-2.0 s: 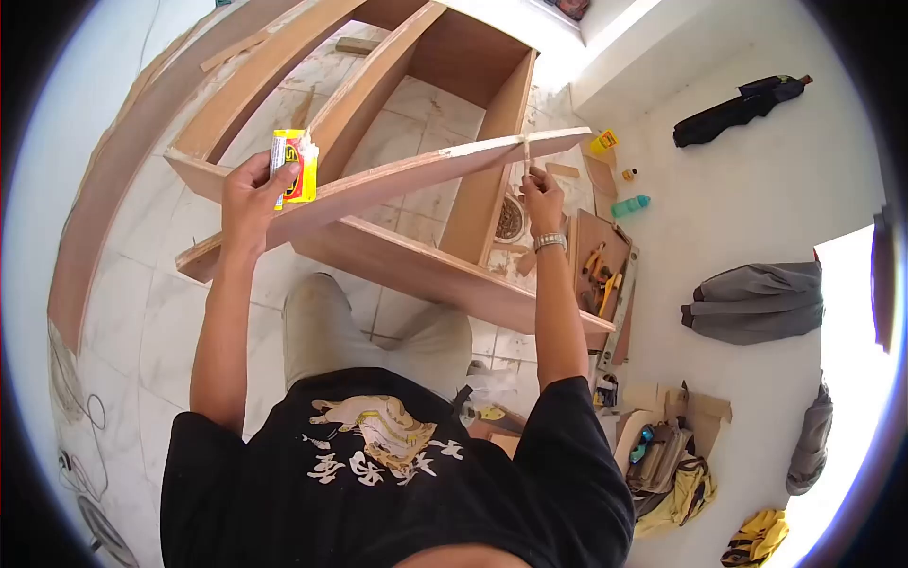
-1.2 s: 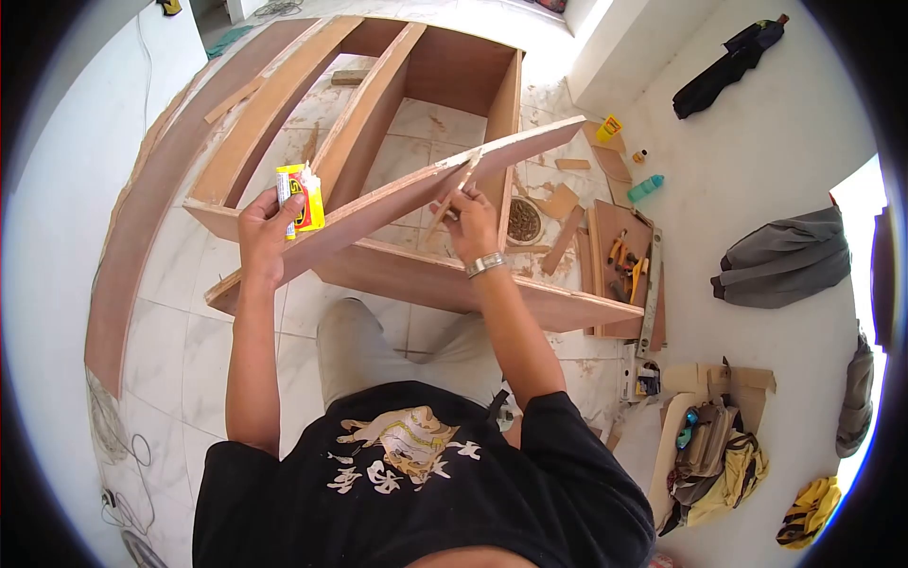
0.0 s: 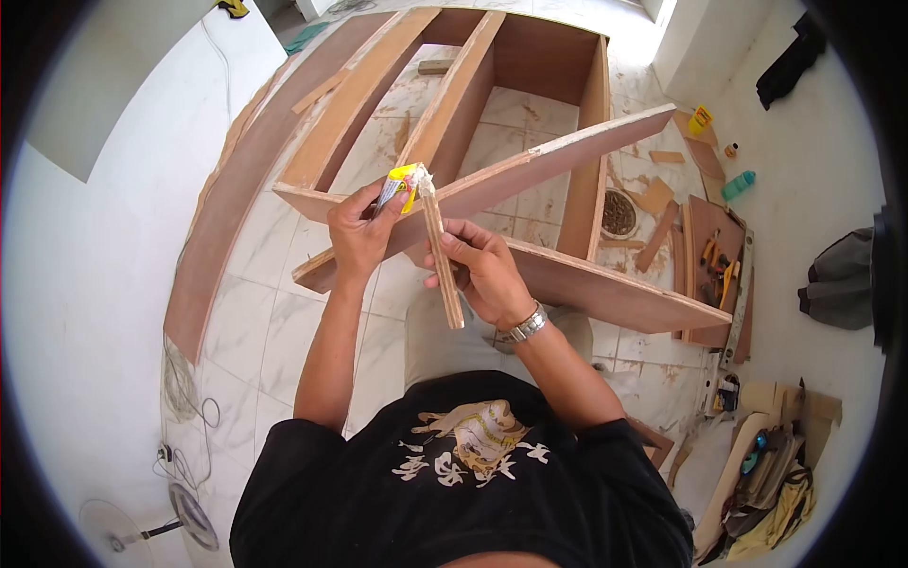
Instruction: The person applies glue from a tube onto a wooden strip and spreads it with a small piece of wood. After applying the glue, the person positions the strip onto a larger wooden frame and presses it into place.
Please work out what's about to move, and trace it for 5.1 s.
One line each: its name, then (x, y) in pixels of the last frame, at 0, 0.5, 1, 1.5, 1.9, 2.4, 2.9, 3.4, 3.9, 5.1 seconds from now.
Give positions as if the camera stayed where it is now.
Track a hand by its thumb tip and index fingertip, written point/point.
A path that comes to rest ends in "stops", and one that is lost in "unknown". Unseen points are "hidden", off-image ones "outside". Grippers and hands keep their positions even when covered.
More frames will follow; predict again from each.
yellow glue packet: (404, 186) (418, 190) (380, 188) (380, 186) (378, 188) stops
small wooden spreader stick: (441, 251) (478, 246) (545, 169) (550, 174) (553, 168) (555, 167) (532, 173) (556, 173) (560, 148) (524, 153)
left hand: (403, 194)/(396, 177) (413, 197)/(409, 180) (382, 187)/(377, 175) (382, 188)/(376, 173) (380, 188)/(374, 174) (379, 188)/(372, 173) (376, 187)/(372, 173) stops
right hand: (446, 233)/(433, 231) (491, 233)/(470, 227) (557, 186)/(557, 170) (571, 194)/(567, 178) (573, 186)/(570, 172) (576, 188)/(572, 173) (541, 201)/(542, 189) (560, 202)/(563, 193) (581, 158)/(578, 153) (552, 159)/(545, 154)

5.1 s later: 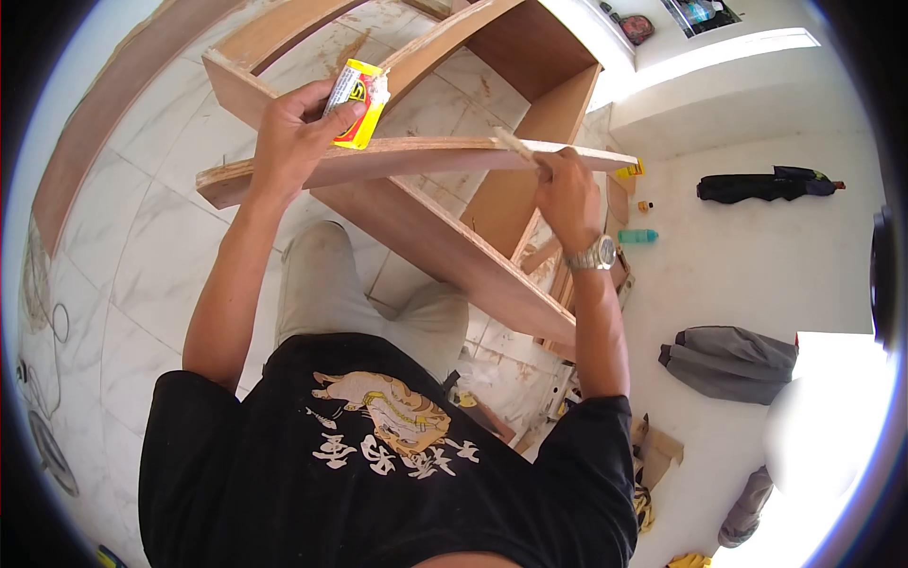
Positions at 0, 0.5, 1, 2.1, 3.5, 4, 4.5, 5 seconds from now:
yellow glue packet: (356, 104) (358, 104) (358, 106) (364, 115) (410, 94) (416, 100) stops
small wooden spreader stick: (519, 148) (564, 133) (499, 173) (500, 187) (509, 101) (445, 191) (429, 189) (488, 190)
long plywood board: (418, 156) (418, 156) (418, 156) (418, 156) (458, 127) (468, 124) stops
left hand: (362, 104)/(357, 87) (363, 104)/(359, 87) (367, 104)/(361, 84) (373, 115)/(372, 99) (416, 91)/(414, 78) (422, 101)/(420, 85) (424, 110)/(421, 98) (421, 111)/(418, 97)
right hand: (545, 169)/(538, 159) (591, 146)/(584, 137) (500, 170)/(507, 165) (501, 185)/(502, 179) (490, 123)/(501, 116) (450, 165)/(429, 172) (435, 154)/(415, 154) (505, 164)/(476, 152)

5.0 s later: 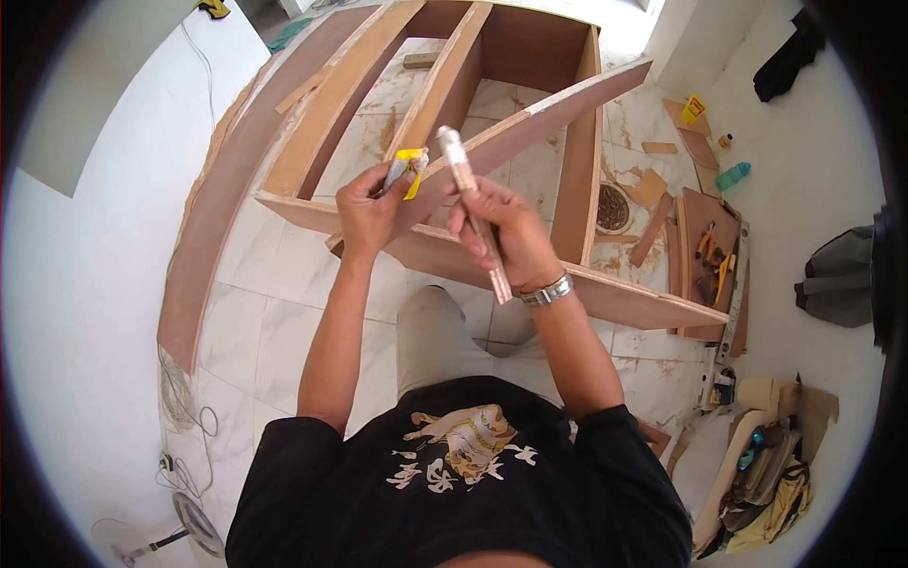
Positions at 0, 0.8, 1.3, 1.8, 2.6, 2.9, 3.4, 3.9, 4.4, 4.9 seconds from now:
yellow glue packet: (406, 170) (386, 164) stops
small wooden spreader stick: (475, 214) (555, 130) (541, 130) (528, 131) (519, 119) (535, 113) (526, 114) (546, 120) (525, 136) (516, 119)
left hand: (407, 174)/(402, 164) (385, 162)/(385, 151) stops
right hand: (476, 185)/(449, 188) (562, 147)/(559, 132) (549, 142)/(544, 133) (539, 145)/(534, 137) (540, 124)/(530, 114) (553, 121)/(547, 112) (545, 117)/(535, 110) (560, 127)/(559, 115) (535, 155)/(533, 141) (534, 130)/(529, 118)

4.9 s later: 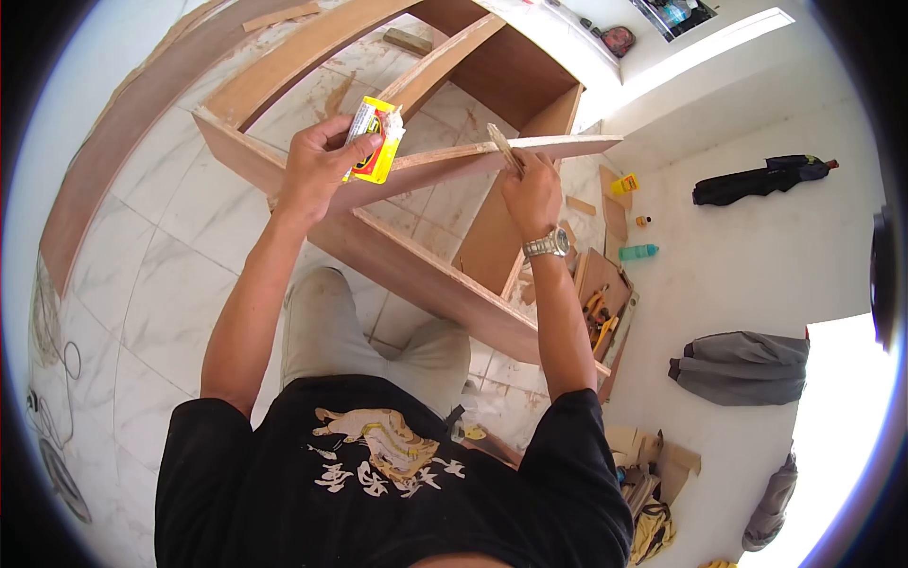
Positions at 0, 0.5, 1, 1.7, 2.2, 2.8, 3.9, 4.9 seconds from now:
yellow glue packet: (373, 139) (375, 139) (375, 142) (376, 143) (390, 154) (373, 142) stops
small wooden spreader stick: (505, 149) (507, 171) (539, 167) (423, 219) (421, 236) (490, 165) (478, 171) (502, 151)
left hand: (377, 139)/(376, 123) (378, 138)/(377, 125) (378, 137)/(376, 122) (382, 140)/(382, 128) (391, 159)/(388, 147) (380, 139)/(377, 130) stops
right hand: (517, 167)/(516, 153) (509, 190)/(512, 179) (536, 181)/(545, 174) (430, 190)/(415, 187) (429, 200)/(414, 197) (492, 183)/(500, 174) (480, 195)/(484, 183) (516, 162)/(511, 156)

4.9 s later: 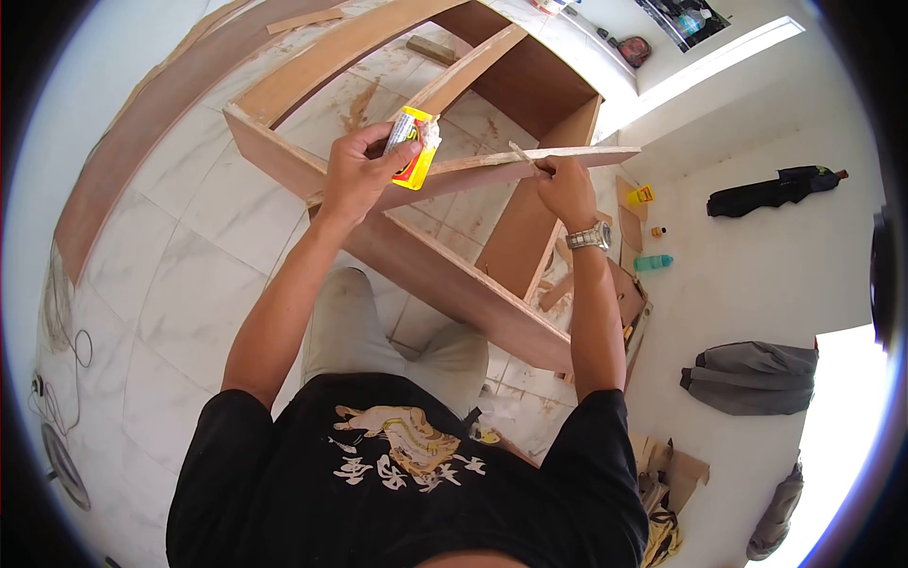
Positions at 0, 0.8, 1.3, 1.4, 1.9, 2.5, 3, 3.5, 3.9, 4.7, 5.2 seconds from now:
yellow glue packet: (411, 146) (412, 145) (413, 148) (412, 147) (411, 145) (410, 144) (410, 145) (408, 145) (409, 147) (421, 154) (422, 166)
small wooden spreader stick: (529, 160) (524, 149) (533, 177) (538, 175) (526, 175) (493, 191) (530, 174) (499, 177) (501, 166) (450, 228) (456, 237)
left hand: (417, 144)/(414, 129) (417, 142)/(413, 128) (417, 144)/(415, 131) (418, 143)/(415, 131) (415, 140)/(413, 127) (416, 143)/(414, 129) (412, 142)/(411, 128) (413, 143)/(411, 127) (415, 144)/(412, 129) (429, 154)/(426, 143) (430, 165)/(428, 155)
right hand: (542, 172)/(538, 165) (535, 165)/(532, 155) (539, 193)/(541, 181) (542, 191)/(543, 183) (530, 191)/(532, 186) (501, 208)/(502, 199) (539, 189)/(536, 179) (513, 192)/(511, 183) (513, 181)/(512, 170) (458, 200)/(446, 193) (462, 208)/(452, 203)

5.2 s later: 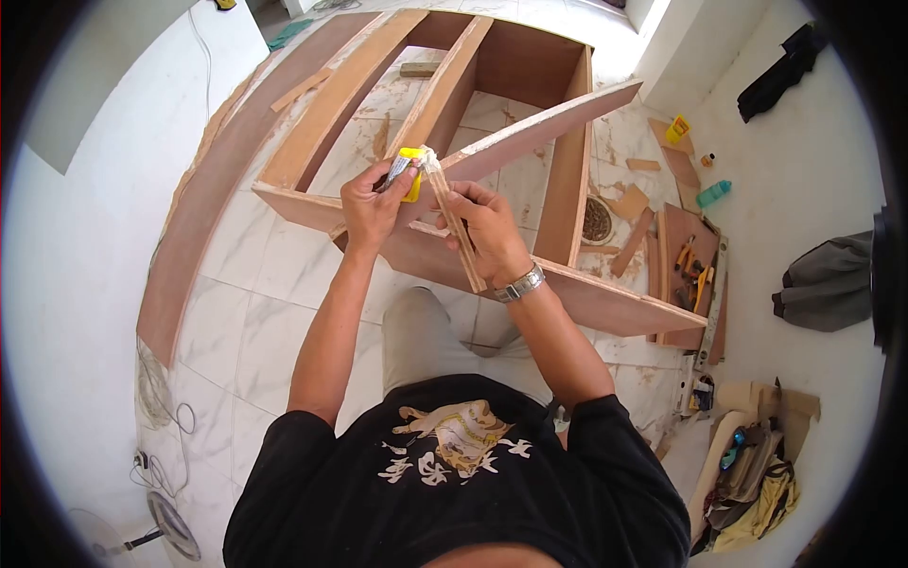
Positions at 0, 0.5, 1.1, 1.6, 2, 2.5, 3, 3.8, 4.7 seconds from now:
yellow glue packet: (406, 173) (332, 173) (309, 252) (328, 259) stops
small wooden spreader stick: (454, 222) (476, 159) (480, 167) (458, 177) (472, 171) (480, 151) (444, 170) (424, 154) (471, 180)
long plywood board: (492, 155) (473, 165) stops
left hand: (411, 169)/(409, 162) (327, 167)/(322, 154) (299, 256)/(299, 239) (321, 261)/(319, 246) (321, 255)/(319, 239) (322, 254)/(323, 243) stops
right hand: (448, 194)/(440, 193) (487, 178)/(489, 164) (490, 185)/(492, 175) (472, 198)/(473, 186) (491, 184)/(485, 170) (497, 154)/(491, 147) (463, 171)/(456, 163) (451, 143)/(442, 143) (486, 196)/(477, 185)

